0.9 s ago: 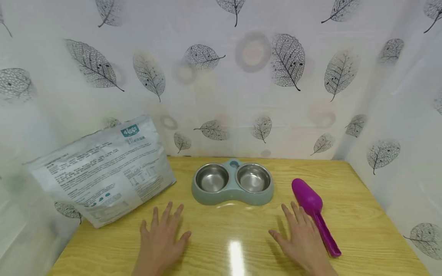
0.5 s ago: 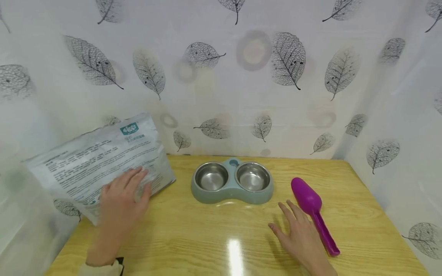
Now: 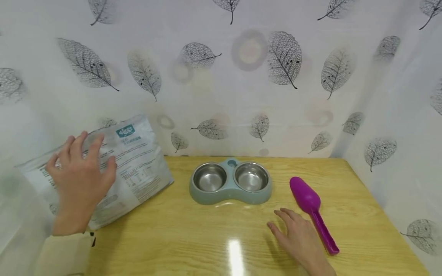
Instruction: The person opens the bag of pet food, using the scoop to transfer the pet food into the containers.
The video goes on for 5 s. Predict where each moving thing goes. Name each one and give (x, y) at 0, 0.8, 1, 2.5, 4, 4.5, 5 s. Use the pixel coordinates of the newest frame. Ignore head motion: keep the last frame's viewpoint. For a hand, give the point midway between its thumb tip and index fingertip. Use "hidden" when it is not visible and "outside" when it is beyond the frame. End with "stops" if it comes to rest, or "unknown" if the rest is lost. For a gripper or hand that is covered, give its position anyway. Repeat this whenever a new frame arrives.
teal and white pet food bag: (102, 171) (100, 177) (103, 178) (140, 194) (142, 198) stops
left hand: (104, 146) (95, 153) (95, 160) (158, 212) (161, 229) (165, 231) (166, 230)
right hand: (272, 218) (269, 218) (268, 217) (195, 192) (198, 205) (183, 215) (183, 211)

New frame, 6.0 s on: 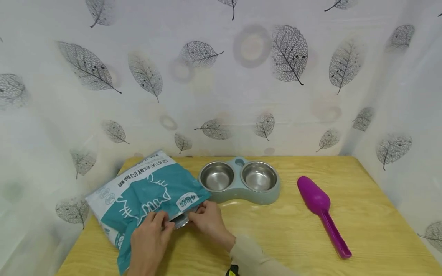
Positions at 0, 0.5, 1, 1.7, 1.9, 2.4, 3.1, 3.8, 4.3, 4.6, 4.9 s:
left hand: (167, 224) (163, 235) (163, 236) (155, 224) (160, 224) (164, 220) (154, 196) (155, 200) (156, 198) (150, 204) (144, 197)
right hand: (191, 216) (192, 213) (195, 219) (197, 222) (197, 219) (200, 212) (198, 212) (199, 211) (198, 211) (205, 210) (267, 209)

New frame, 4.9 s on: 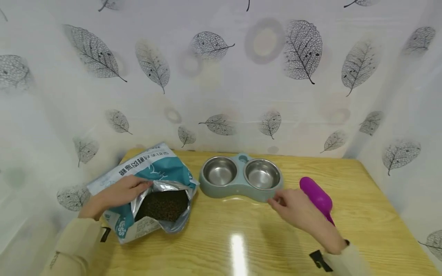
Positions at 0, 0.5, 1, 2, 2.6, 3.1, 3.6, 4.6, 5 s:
purple plastic scoop: (322, 208) (324, 213) (320, 206) (218, 217) (208, 216) (203, 215) (216, 219) (229, 202) (245, 182)
right hand: (271, 208) (330, 238) (334, 224) (236, 231) (217, 230) (216, 225) (233, 231) (252, 216) (264, 198)

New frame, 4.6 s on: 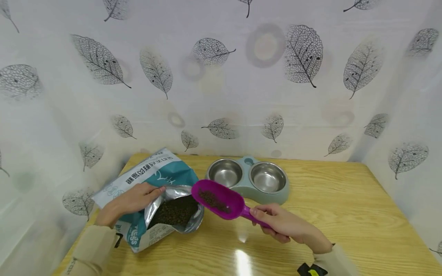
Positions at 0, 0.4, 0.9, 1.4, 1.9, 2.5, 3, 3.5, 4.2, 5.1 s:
purple plastic scoop: (231, 206) (247, 185) (248, 175) (247, 172) (245, 170) (241, 172) (227, 215) (214, 218) (206, 217) (208, 225)
right hand: (254, 220) (266, 202) (263, 188) (258, 185) (253, 183) (255, 190) (253, 226) (224, 234) (222, 224) (226, 237)

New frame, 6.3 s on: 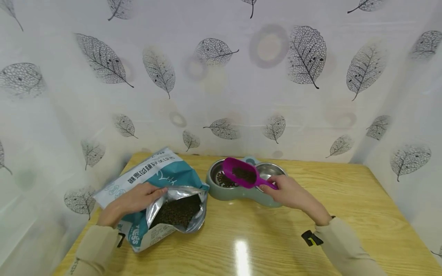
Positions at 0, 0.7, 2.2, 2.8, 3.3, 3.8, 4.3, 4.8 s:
purple plastic scoop: (249, 176) (248, 171) (235, 209) (213, 218) (207, 215) (205, 215) (206, 216) (217, 203)
right hand: (262, 190) (258, 185) (257, 219) (229, 231) (217, 224) (222, 228) (225, 232) (235, 223)

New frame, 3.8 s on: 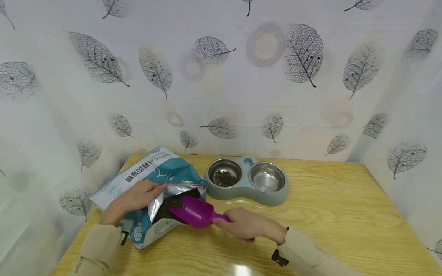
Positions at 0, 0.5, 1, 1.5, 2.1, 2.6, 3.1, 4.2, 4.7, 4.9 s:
purple plastic scoop: (203, 215) (204, 216) (215, 203) (237, 182) (242, 167) (239, 164) (238, 175) (216, 222) (206, 218) (205, 218)
right hand: (220, 228) (223, 232) (233, 223) (249, 202) (252, 183) (249, 178) (251, 192) (227, 233) (215, 224) (218, 225)

